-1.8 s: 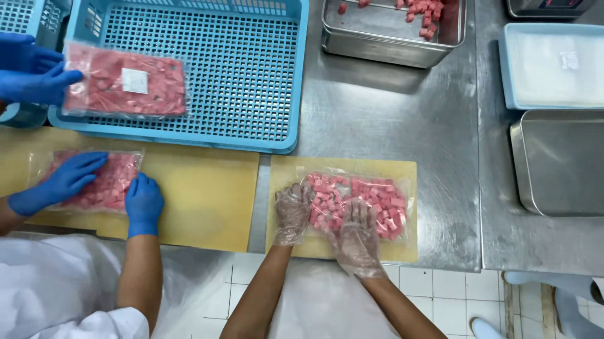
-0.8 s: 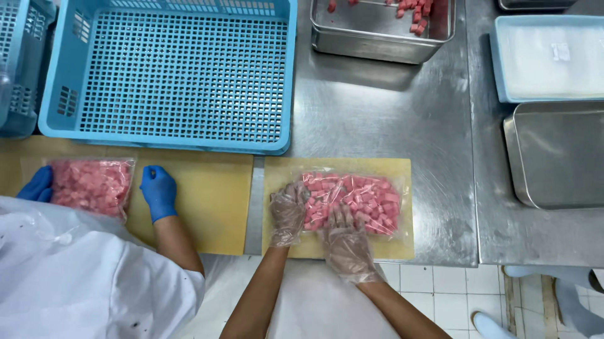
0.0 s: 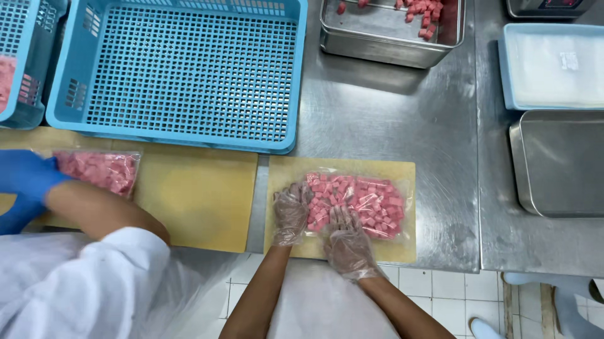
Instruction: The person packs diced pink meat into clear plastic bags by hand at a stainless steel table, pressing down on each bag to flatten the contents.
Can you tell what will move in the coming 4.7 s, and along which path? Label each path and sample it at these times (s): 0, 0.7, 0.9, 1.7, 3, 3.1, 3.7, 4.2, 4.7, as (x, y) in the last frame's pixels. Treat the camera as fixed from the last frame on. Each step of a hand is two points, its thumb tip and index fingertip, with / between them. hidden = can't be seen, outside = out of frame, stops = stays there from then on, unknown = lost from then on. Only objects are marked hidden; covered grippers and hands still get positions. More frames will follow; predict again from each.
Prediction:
right hand: (322, 252)/(330, 214) (339, 230)/(364, 200) (333, 227)/(362, 198) (340, 226)/(361, 194) (347, 211)/(368, 187) (351, 213)/(372, 191) (349, 241)/(374, 208) (342, 246)/(357, 207) (344, 227)/(345, 209)

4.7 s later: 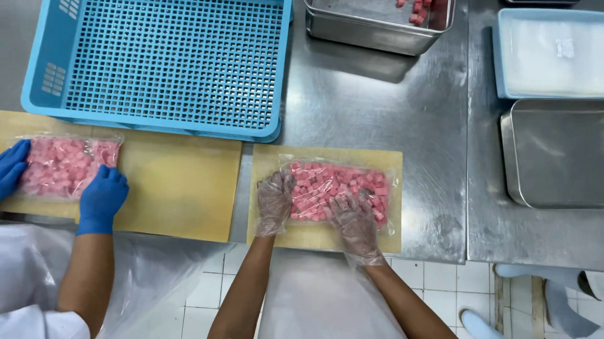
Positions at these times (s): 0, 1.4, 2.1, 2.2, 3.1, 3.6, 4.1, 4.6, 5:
right hand: (329, 217)/(330, 198) (378, 216)/(364, 202) (336, 228)/(347, 220) (336, 229)/(345, 222) (342, 214)/(363, 192) (352, 208)/(365, 185) (342, 211)/(360, 187) (361, 209)/(378, 190) (360, 206)/(383, 191)

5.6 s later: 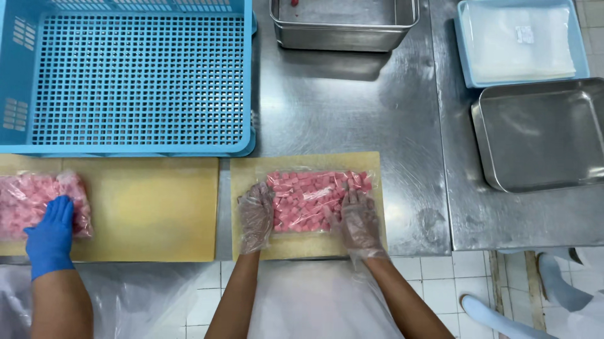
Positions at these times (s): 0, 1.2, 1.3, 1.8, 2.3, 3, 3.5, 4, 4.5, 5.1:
right hand: (324, 210)/(345, 185) (330, 231)/(349, 203) (328, 230)/(349, 203) (336, 245)/(351, 212) (330, 226)/(354, 199) (325, 232)/(343, 204) (342, 236)/(356, 214) (343, 241)/(363, 211) (334, 226)/(360, 205) (338, 242)/(347, 210)

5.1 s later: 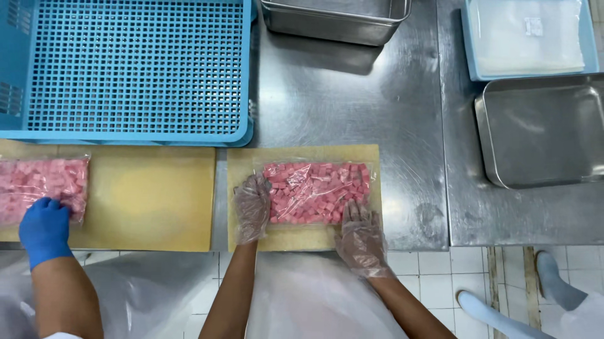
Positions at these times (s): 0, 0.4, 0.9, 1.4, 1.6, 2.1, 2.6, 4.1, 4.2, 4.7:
right hand: (335, 238)/(345, 205) (330, 247)/(341, 212) (321, 250)/(331, 216) (311, 252)/(321, 217) (313, 240)/(325, 204) (333, 235)/(356, 207) (333, 242)/(354, 205) (295, 229)/(311, 191) (294, 225)/(313, 189) (305, 234)/(316, 200)

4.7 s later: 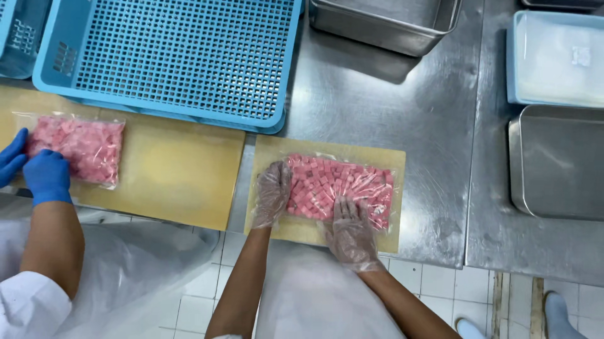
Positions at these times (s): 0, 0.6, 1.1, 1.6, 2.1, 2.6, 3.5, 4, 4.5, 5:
left hand: (287, 165)/(288, 167) (285, 165)/(287, 166) (287, 155)/(283, 158) (287, 167)/(282, 155) (287, 185)/(290, 162) (286, 188)/(291, 159) (284, 191)/(295, 157) (282, 191)/(292, 155) (282, 189)/(292, 159) (287, 192)/(292, 159)
right hand: (322, 228)/(337, 196) (302, 215)/(319, 188) (295, 195)/(304, 168) (319, 191)/(336, 167) (340, 190)/(360, 173) (351, 188)/(372, 165) (352, 188)/(364, 168) (336, 223)/(336, 203) (338, 228)/(338, 205) (342, 210)/(352, 195)

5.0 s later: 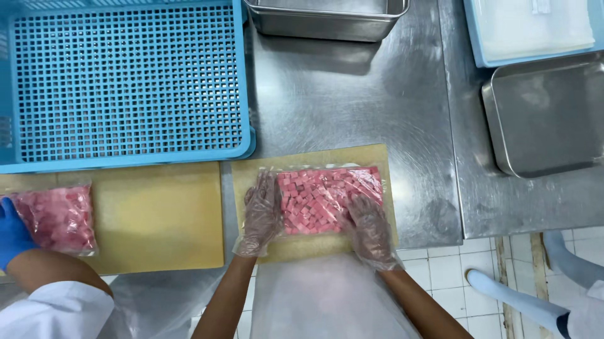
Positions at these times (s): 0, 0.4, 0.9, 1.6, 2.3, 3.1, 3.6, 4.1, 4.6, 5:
right hand: (335, 218)/(341, 200) (342, 225)/(332, 202) (332, 222)/(337, 194) (340, 220)/(337, 204) (336, 217)/(342, 178) (338, 216)/(324, 204) (350, 218)/(338, 206) (330, 227)/(325, 205) (310, 238)/(308, 208) (327, 192)/(345, 164)

